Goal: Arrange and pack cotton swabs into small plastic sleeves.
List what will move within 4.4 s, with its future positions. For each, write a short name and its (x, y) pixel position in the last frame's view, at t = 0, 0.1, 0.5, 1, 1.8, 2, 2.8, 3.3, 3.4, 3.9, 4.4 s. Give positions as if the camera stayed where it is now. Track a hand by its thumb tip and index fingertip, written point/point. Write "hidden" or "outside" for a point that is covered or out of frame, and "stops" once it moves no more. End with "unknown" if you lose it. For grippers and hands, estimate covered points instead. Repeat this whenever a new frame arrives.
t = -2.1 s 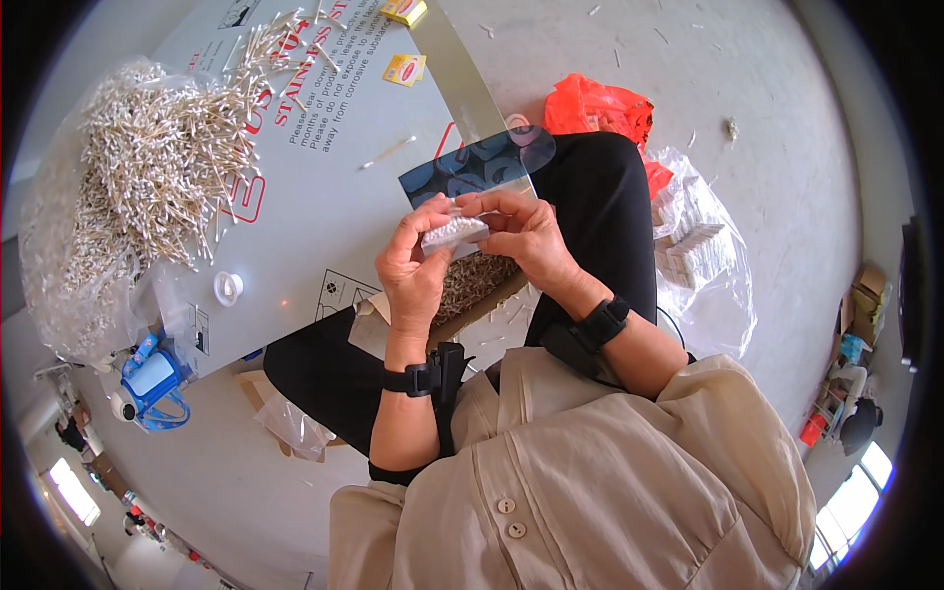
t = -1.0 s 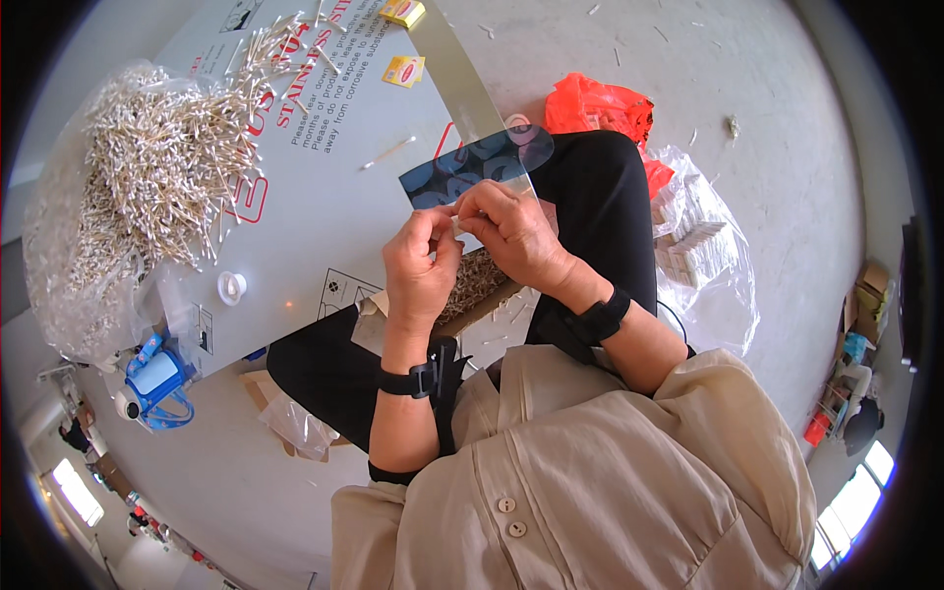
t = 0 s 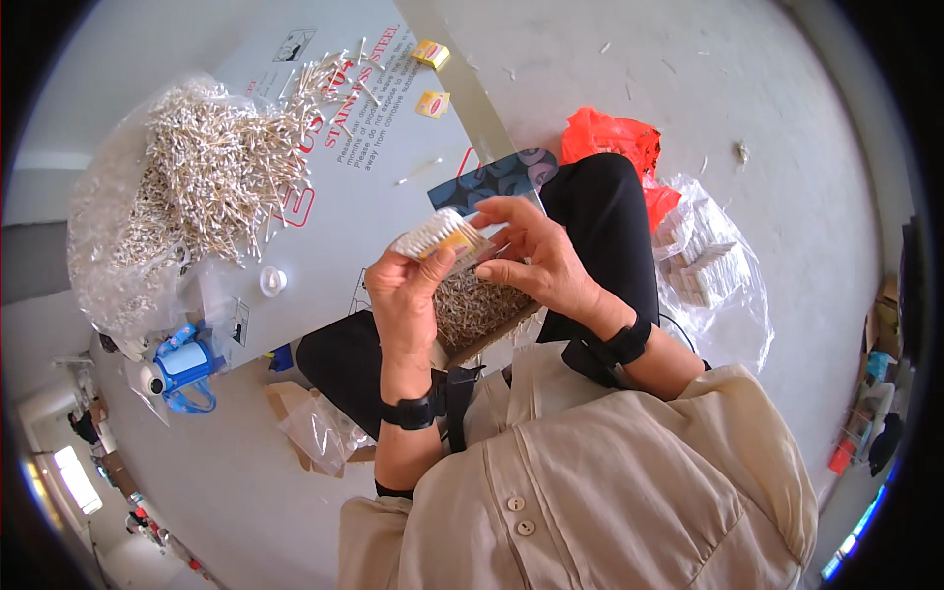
filled clear packet of cotton swabs: (444, 243) (454, 256) (475, 288) (467, 298) (466, 297) (469, 284) (646, 162) hidden hidden hidden hidden
left hand: (445, 248)/(443, 230) (473, 265)/(458, 235) (514, 302)/(492, 262) (516, 313)/(491, 275) (522, 312)/(500, 276) (518, 308)/(492, 266) (478, 252)/(468, 225) outside unknown
right hand: (482, 267)/(477, 231) (472, 274)/(463, 235) (473, 278)/(463, 252) (473, 284)/(463, 261) (473, 283)/(466, 262) (476, 279)/(469, 257) (635, 189)/(626, 195) (625, 214)/(620, 209) (598, 222)/(591, 216) (465, 271)/(461, 263) (457, 244)/(456, 241)

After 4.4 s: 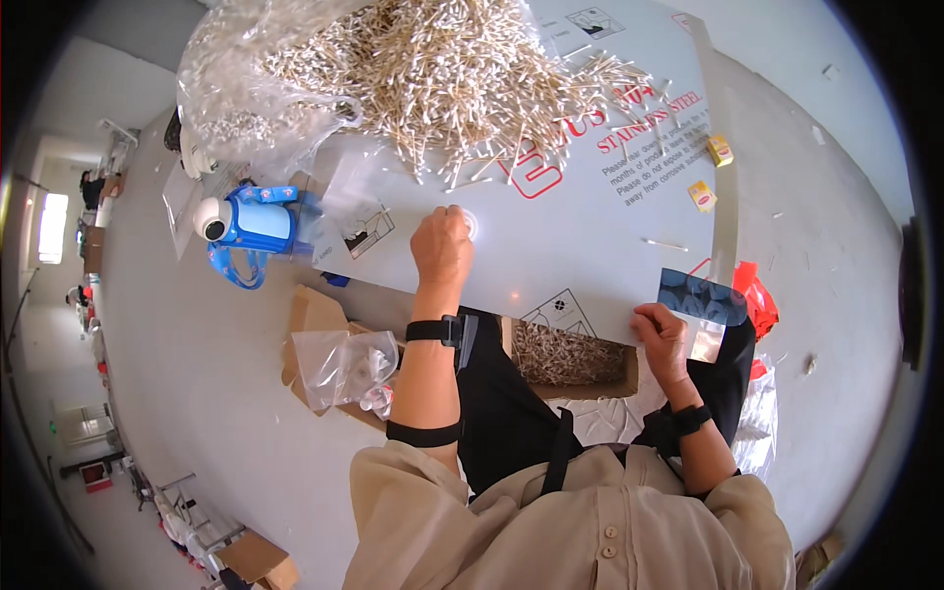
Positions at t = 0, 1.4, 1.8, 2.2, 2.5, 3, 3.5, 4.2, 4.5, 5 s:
empty clear plastic sleeve: hidden (611, 337) (639, 355) (652, 382) (656, 379) (673, 371) (677, 371) (677, 365) (708, 336) (691, 325)
left hand: (459, 226)/(456, 223) (595, 368)/(600, 357) (628, 347)/(622, 350) (645, 374)/(641, 377) (645, 379)/(636, 386) (673, 368)/(662, 369) (680, 370)/(672, 371) (685, 354)/(674, 356) (693, 361)/(689, 356) (681, 344)/(680, 345)
right hand: (637, 318)/(636, 315) (621, 328)/(607, 332) (660, 338)/(657, 339) (673, 376)/(670, 374) (679, 367)/(679, 365) (682, 359)/(678, 368) (687, 362)/(681, 370) (684, 364)/(682, 369) (702, 349)/(695, 360) (694, 339)/(686, 346)

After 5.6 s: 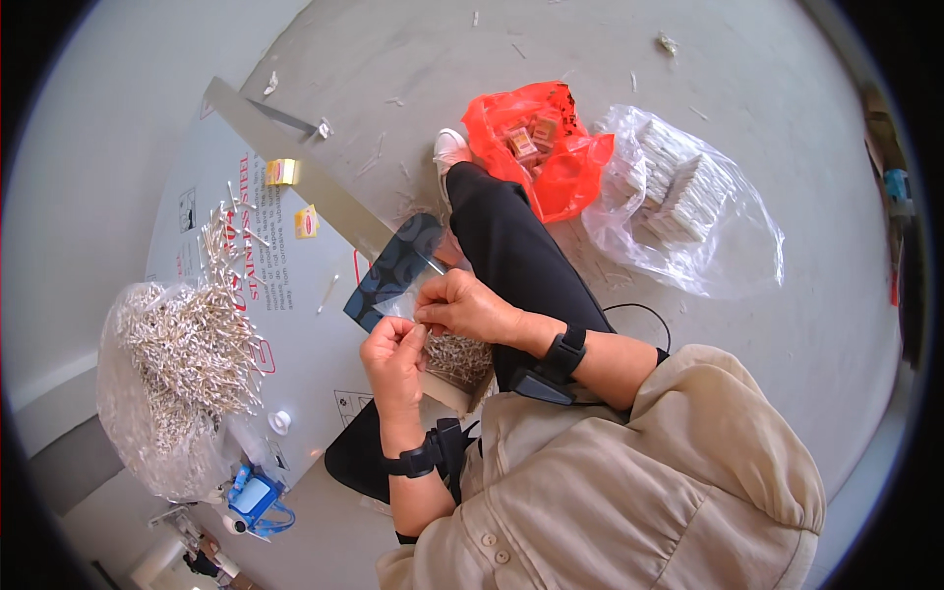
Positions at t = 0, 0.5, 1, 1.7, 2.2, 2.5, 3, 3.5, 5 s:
empty clear plastic sleeve: (401, 302) (406, 266) (428, 178) (443, 216) (428, 213) (424, 241) stops
single wooden cotton swab: (327, 294) (327, 294) (327, 294) (327, 294) (327, 294) (327, 294) (330, 294) (352, 332) (355, 329)
left hand: (419, 320)/(414, 333) (409, 294)/(410, 285) (407, 196)/(413, 178) (416, 217)/(427, 203) (393, 241)/(396, 226) (385, 244)/(384, 241) (334, 316)/(325, 308) (354, 336)/(343, 335) (306, 327)/(287, 319)
right hand: (414, 317)/(422, 322) (432, 310)/(435, 300) (446, 198)/(443, 210) (444, 219)/(444, 227) (426, 251)/(431, 255) (419, 280)/(430, 276) (444, 283)/(451, 278) (373, 314)/(366, 309) (373, 317)/(366, 314)

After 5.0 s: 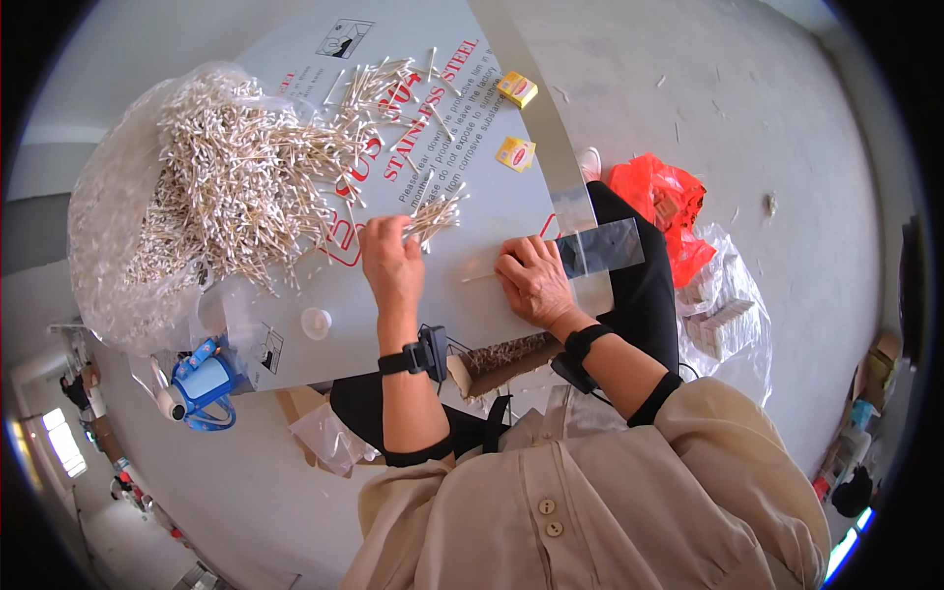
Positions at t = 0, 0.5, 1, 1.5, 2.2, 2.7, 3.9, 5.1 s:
small bunch of wooden cotton swabs: (434, 217) (444, 230) (444, 228) (445, 224) (442, 228) (439, 223) (461, 243) (443, 219)
left hand: (417, 240)/(406, 221) (449, 263)/(447, 248) (458, 267)/(456, 256) (463, 256)/(462, 251) (463, 309)/(460, 311) (434, 242)/(423, 247) (454, 255)/(450, 242) (425, 243)/(425, 237)
right hand: (508, 275)/(504, 270) (500, 279)/(502, 253) (494, 288)/(486, 261) (498, 286)/(492, 263) (494, 282)/(494, 257) (492, 281)/(498, 249) (496, 284)/(498, 266) (499, 283)/(497, 265)

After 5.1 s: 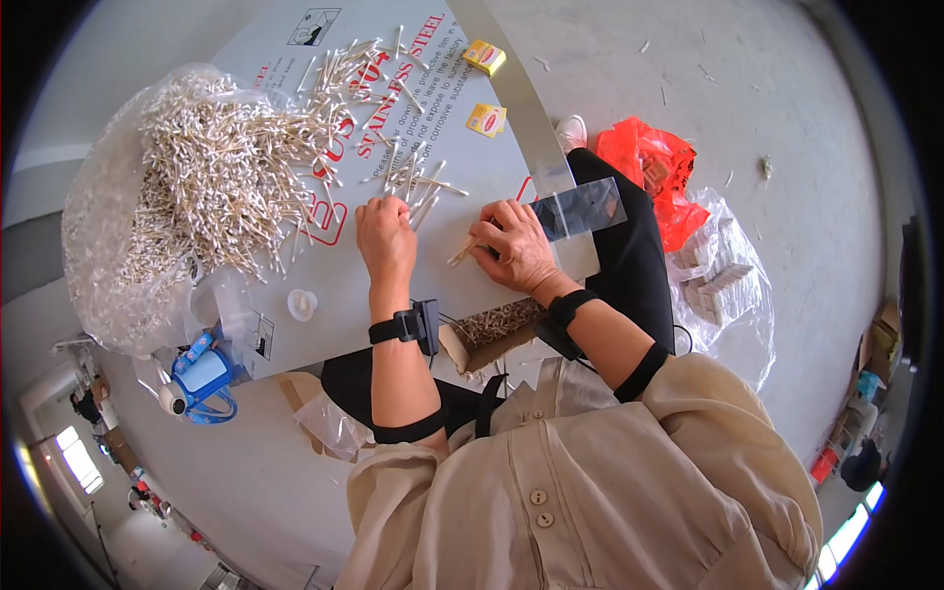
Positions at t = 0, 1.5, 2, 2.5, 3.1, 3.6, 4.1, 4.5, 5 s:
small bunch of wooden cotton swabs: (420, 192) (456, 234) (454, 233) (458, 231) (455, 231) (448, 224) stops
left hand: (405, 218)/(405, 212) (412, 223)/(406, 215) (394, 234)/(388, 223) (424, 204)/(417, 195) (382, 164)/(376, 163) (401, 172)/(394, 164) (403, 175)/(397, 177) (370, 148)/(365, 152) (419, 323)/(418, 327)

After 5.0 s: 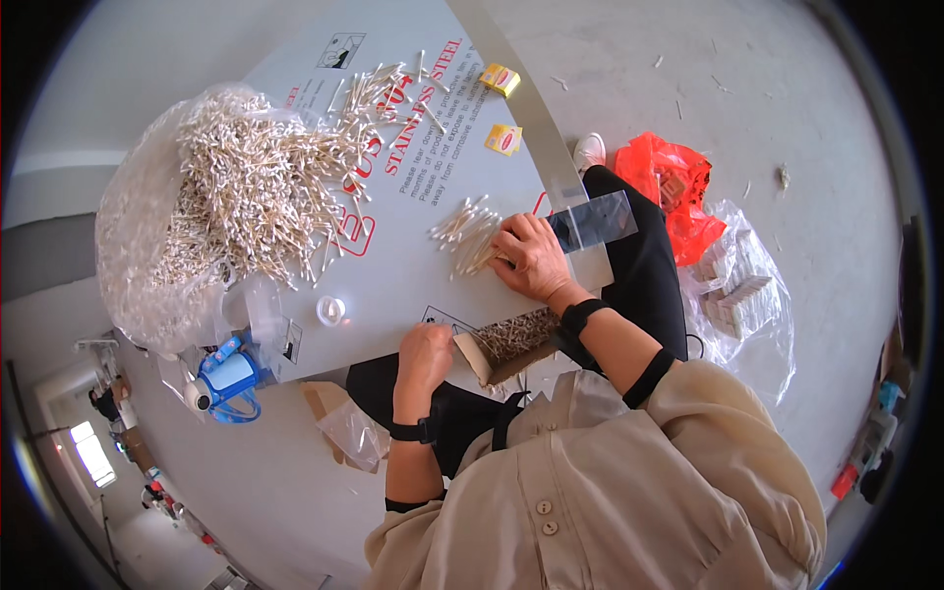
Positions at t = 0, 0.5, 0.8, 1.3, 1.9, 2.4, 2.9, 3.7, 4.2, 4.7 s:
small bunch of wooden cotton swabs: (468, 236) (472, 236) (467, 239) (475, 237) (476, 250) (481, 249) (491, 247) (506, 244) stops
left hand: (440, 334)/(439, 338) (440, 282)/(437, 280) (416, 219)/(415, 217) (464, 234)/(458, 235) (452, 288)/(448, 285) (461, 249)/(460, 242) (483, 262)/(472, 247) (513, 280)/(491, 232) (481, 256)/(454, 227) (486, 261)/(486, 253)
right hand: (499, 262)/(500, 246) (498, 264)/(499, 246) (493, 262)/(494, 246) (495, 261)/(498, 247) (499, 258)/(501, 242) (506, 247)/(501, 234) (519, 240)/(511, 224) (528, 225)/(518, 209) (518, 232)/(510, 214) (528, 227)/(519, 214)

